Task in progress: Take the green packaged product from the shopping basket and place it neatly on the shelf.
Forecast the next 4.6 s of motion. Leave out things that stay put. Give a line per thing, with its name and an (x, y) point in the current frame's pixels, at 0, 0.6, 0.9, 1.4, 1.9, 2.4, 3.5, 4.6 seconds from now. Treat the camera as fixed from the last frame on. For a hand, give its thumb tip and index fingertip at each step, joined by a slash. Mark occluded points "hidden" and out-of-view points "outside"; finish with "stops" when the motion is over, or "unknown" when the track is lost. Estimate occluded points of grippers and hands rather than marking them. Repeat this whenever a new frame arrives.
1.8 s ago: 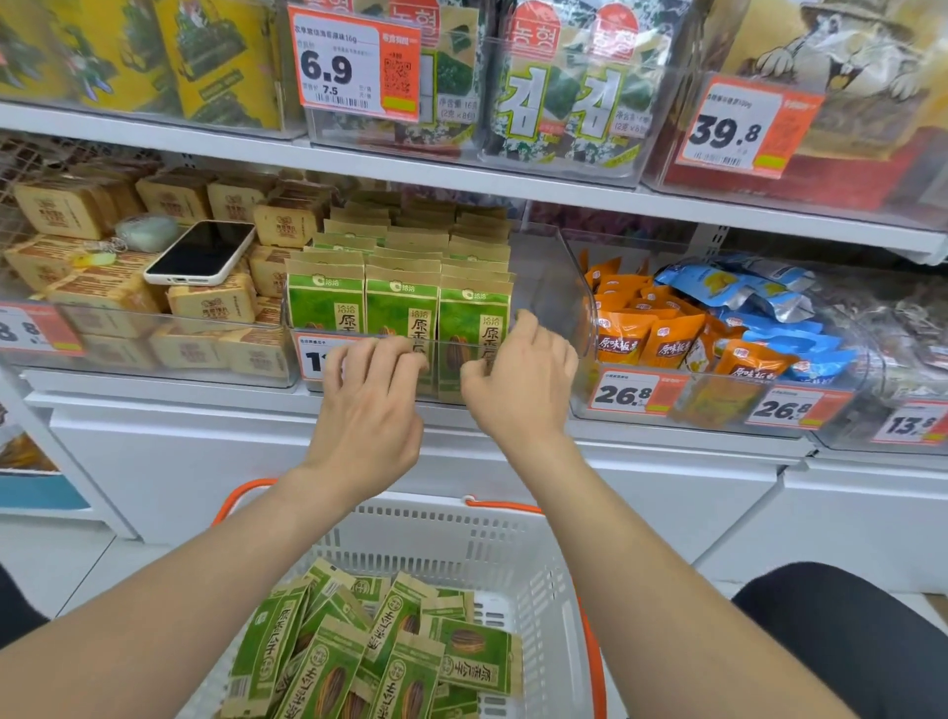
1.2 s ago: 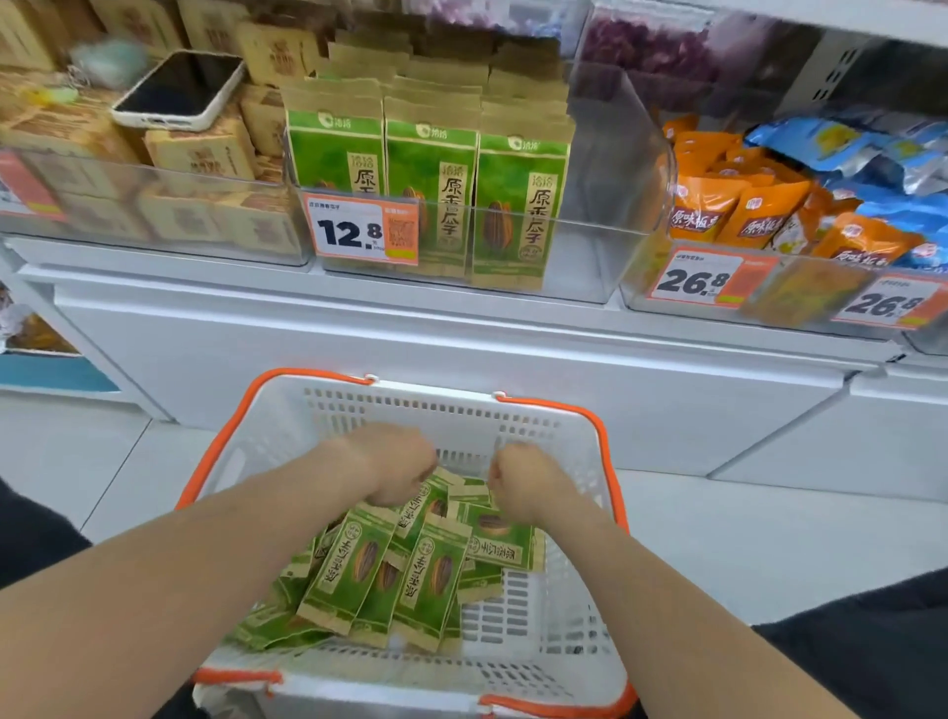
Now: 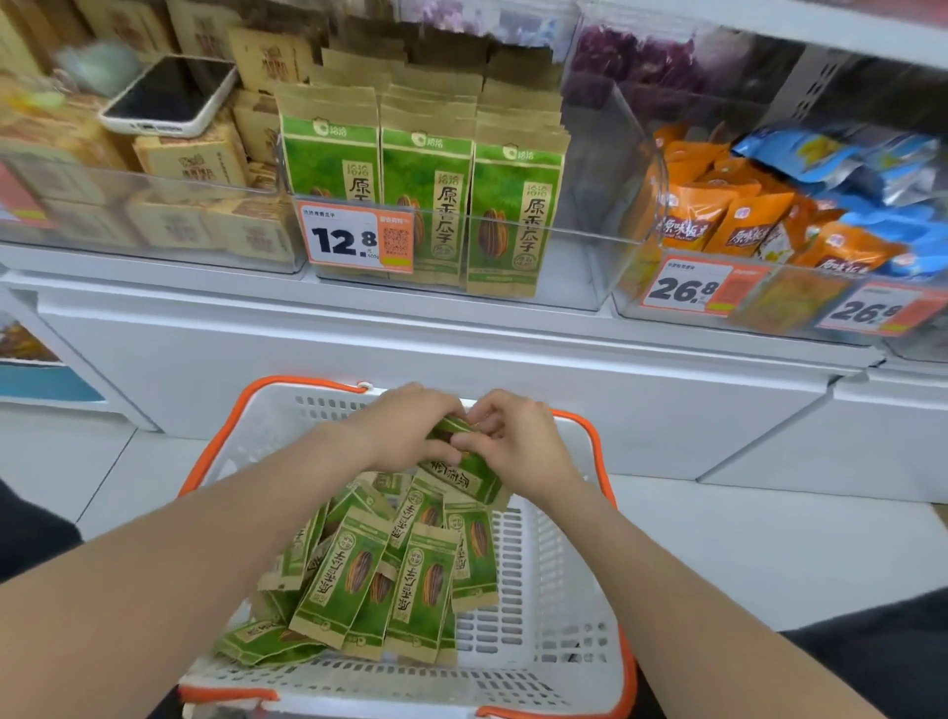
green sunflower seed packet: (465, 467) (533, 315) (599, 180) (665, 121) (580, 137) hidden (578, 120) (578, 120)
left hand: (459, 464)/(464, 423) (525, 308)/(537, 300) (551, 177)/(563, 177) (555, 193)/(532, 107) (569, 205)/(509, 109) (565, 204)/(508, 117) (531, 212)/(549, 147) (431, 559)/(501, 546)
right hand: (454, 441)/(466, 426) (532, 280)/(556, 258) (576, 212)/(605, 188) (680, 135)/(682, 60) (614, 161)/(606, 117) (610, 105)/(619, 63) (614, 189)/(606, 177) (550, 499)/(535, 490)

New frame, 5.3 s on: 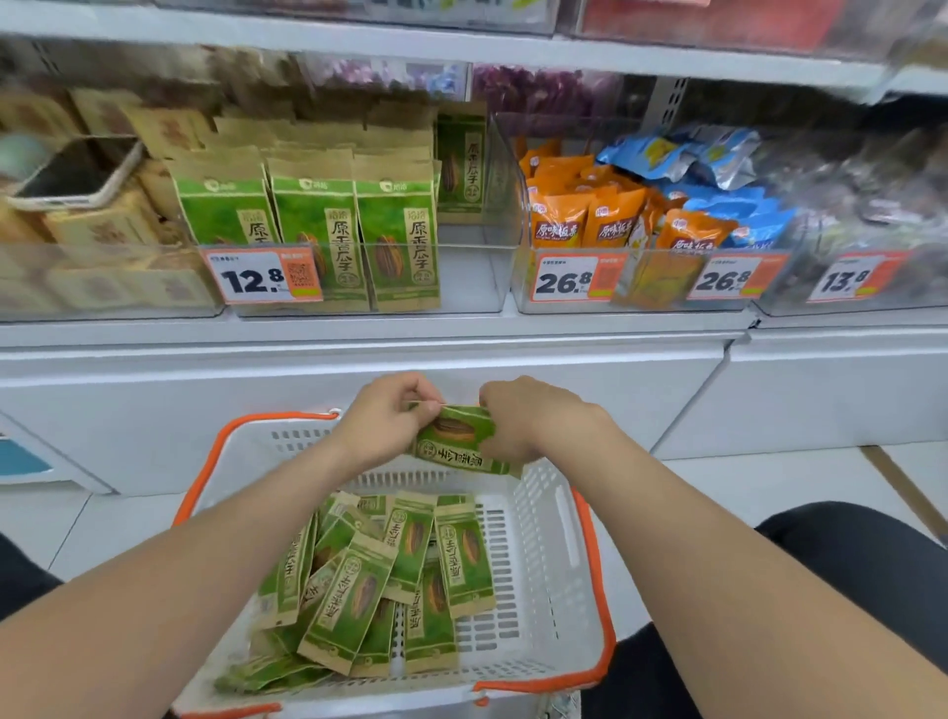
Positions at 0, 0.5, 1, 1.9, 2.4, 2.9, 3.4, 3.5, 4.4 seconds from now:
green sunflower seed packet: (464, 440) (438, 316) (476, 201) (461, 184) (463, 174) (464, 165) (468, 243) stops
left hand: (435, 404)/(437, 412) (430, 278)/(442, 285) (435, 164)/(445, 192) (444, 253)/(391, 151) (443, 260)/(392, 152) (440, 258)/(395, 143) (402, 242)/(402, 177) (401, 256)/(399, 234) (344, 567)/(391, 555)
right hand: (488, 441)/(494, 420) (439, 278)/(458, 252) (475, 176)/(507, 152) (498, 186)/(482, 134) (483, 142)/(491, 125) (475, 229)/(459, 196) (469, 212)/(457, 199) (468, 214)/(464, 199) (463, 540)/(456, 548)

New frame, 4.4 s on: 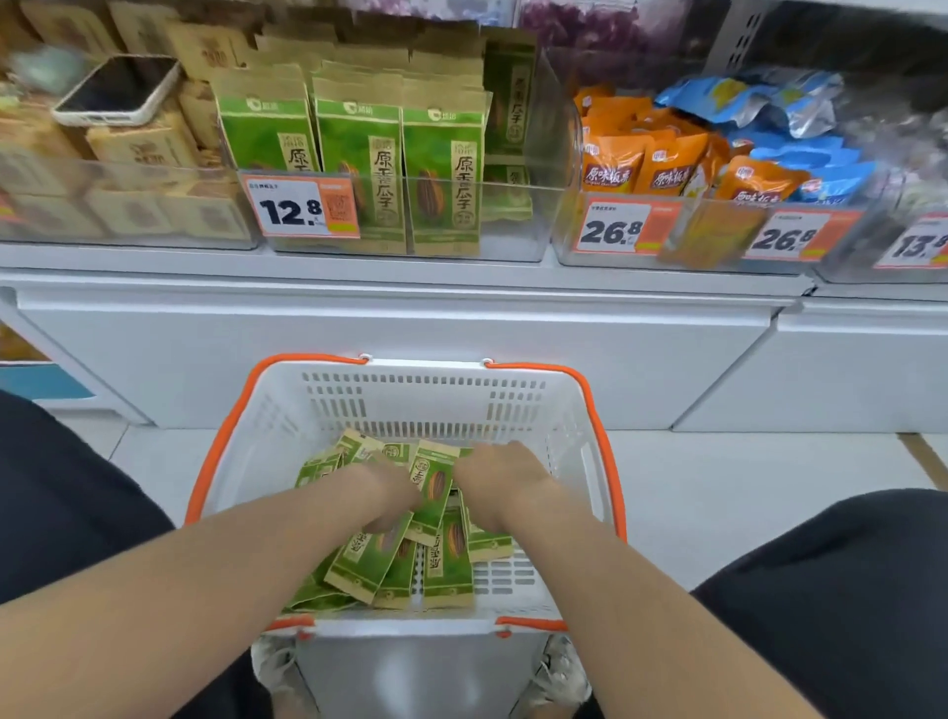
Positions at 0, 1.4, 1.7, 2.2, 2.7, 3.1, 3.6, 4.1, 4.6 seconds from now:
green sunflower seed packet: (507, 194) (507, 194) (507, 194) (507, 194) (507, 194) (513, 197) (516, 195) (504, 72) (497, 64)
green sunflower seed packet: (369, 551) (462, 388) (480, 317) (527, 170) (447, 145) (428, 182) (423, 188) (440, 184) (445, 192)
left hand: (369, 507)/(414, 501) (491, 417)/(439, 394) (449, 310)/(447, 273) (508, 122)/(502, 129) (421, 105)/(399, 98) (413, 130)/(389, 129) (418, 141)/(390, 131) (432, 134)/(408, 132) (438, 150)/(415, 146)
right hand: (488, 489)/(481, 495) (488, 395)/(476, 395) (504, 317)/(515, 274) (569, 120)/(591, 106) (546, 157)/(522, 147) (542, 177)/(531, 163) (523, 174)/(526, 159) (546, 112)/(530, 79) (526, 87)/(520, 66)

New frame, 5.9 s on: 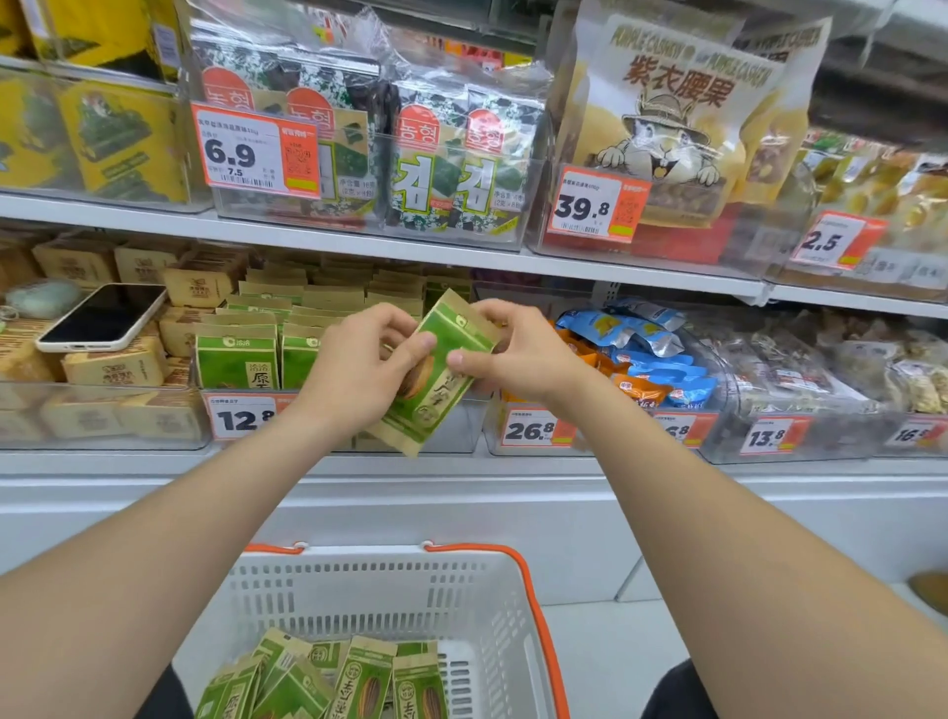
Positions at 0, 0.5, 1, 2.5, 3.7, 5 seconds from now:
green sunflower seed packet: (436, 371) (464, 325) (448, 343) (440, 307) (447, 323) (447, 323)
left hand: (428, 332)/(420, 338) (429, 390)/(399, 311) (415, 408)/(393, 315) (399, 403)/(386, 302) (369, 644)/(362, 642) (305, 715)/(339, 708)
right hand: (452, 359)/(456, 333) (482, 303)/(479, 271) (465, 346)/(449, 311) (468, 375)/(457, 324) (426, 540)/(428, 541) (425, 654)/(407, 647)

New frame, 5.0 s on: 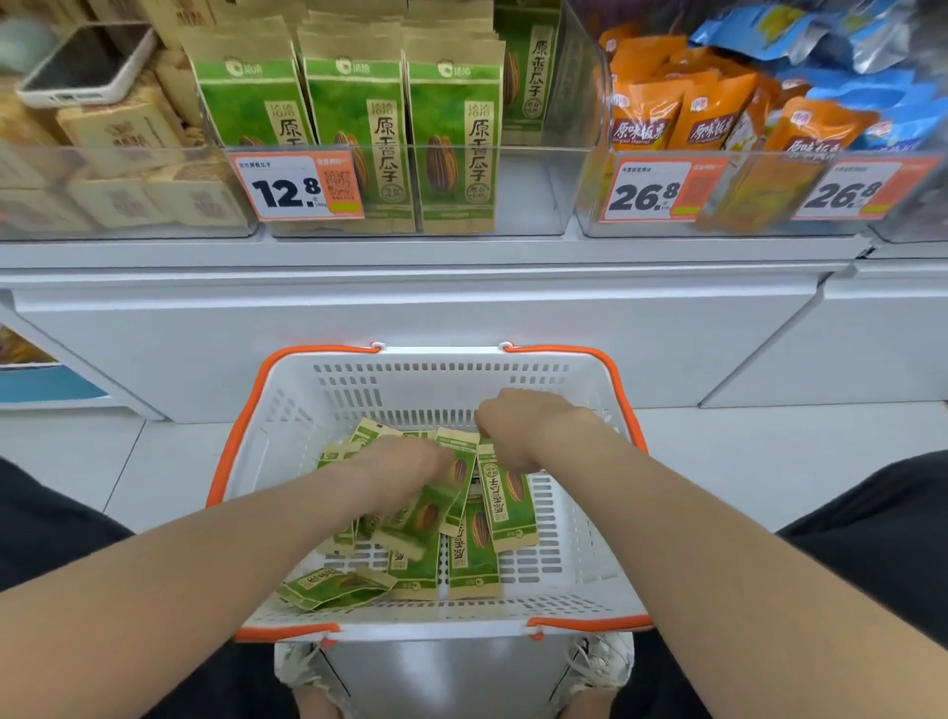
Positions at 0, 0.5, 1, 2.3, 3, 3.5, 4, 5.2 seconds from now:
green sunflower seed packet: (421, 513) (481, 330) (504, 184) (507, 27) (528, 29) (527, 53) stops
green sunflower seed packet: (335, 589) (335, 589) (335, 589) (335, 589) (335, 589) (335, 589) (335, 589) (370, 587)
left hand: (404, 480)/(433, 477) (436, 354)/(416, 327) (450, 165)/(484, 197) (502, 100)/(454, 38) (482, 111)/(459, 26) (466, 132)/(475, 36) (459, 403)/(446, 397) (361, 597)/(342, 555)
right hand: (512, 438)/(493, 432) (515, 333)/(515, 327) (533, 143)/(577, 108) (539, 62)/(542, 17) (527, 122)/(516, 114) (572, 87)/(566, 83) (518, 320)/(520, 318) (479, 488)/(481, 500)

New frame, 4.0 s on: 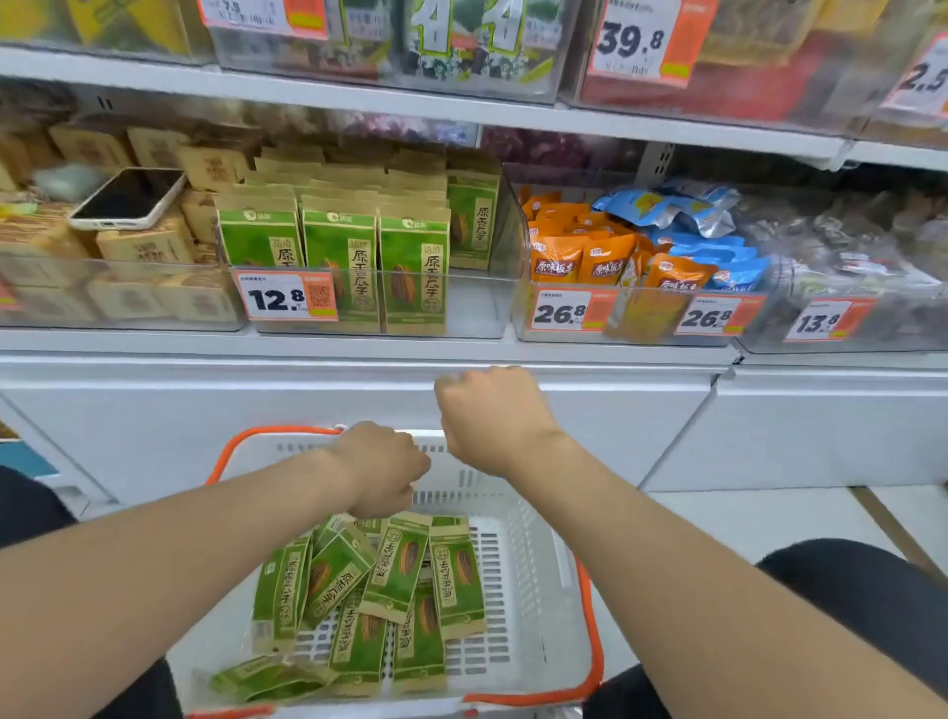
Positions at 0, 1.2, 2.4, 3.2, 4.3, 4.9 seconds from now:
green sunflower seed packet: (271, 679) (310, 676) (405, 390) (461, 284) (466, 221) (464, 197)
left hand: (409, 481)/(399, 477) (299, 690)/(284, 645) (407, 389)/(429, 385) (457, 348)/(463, 305) (457, 264)/(419, 192) (450, 265)/(415, 195)
right hand: (458, 408)/(459, 406) (425, 566)/(425, 577) (442, 379)/(438, 377) (471, 262)/(522, 211) (486, 236)/(479, 209) (475, 223)/(476, 217)

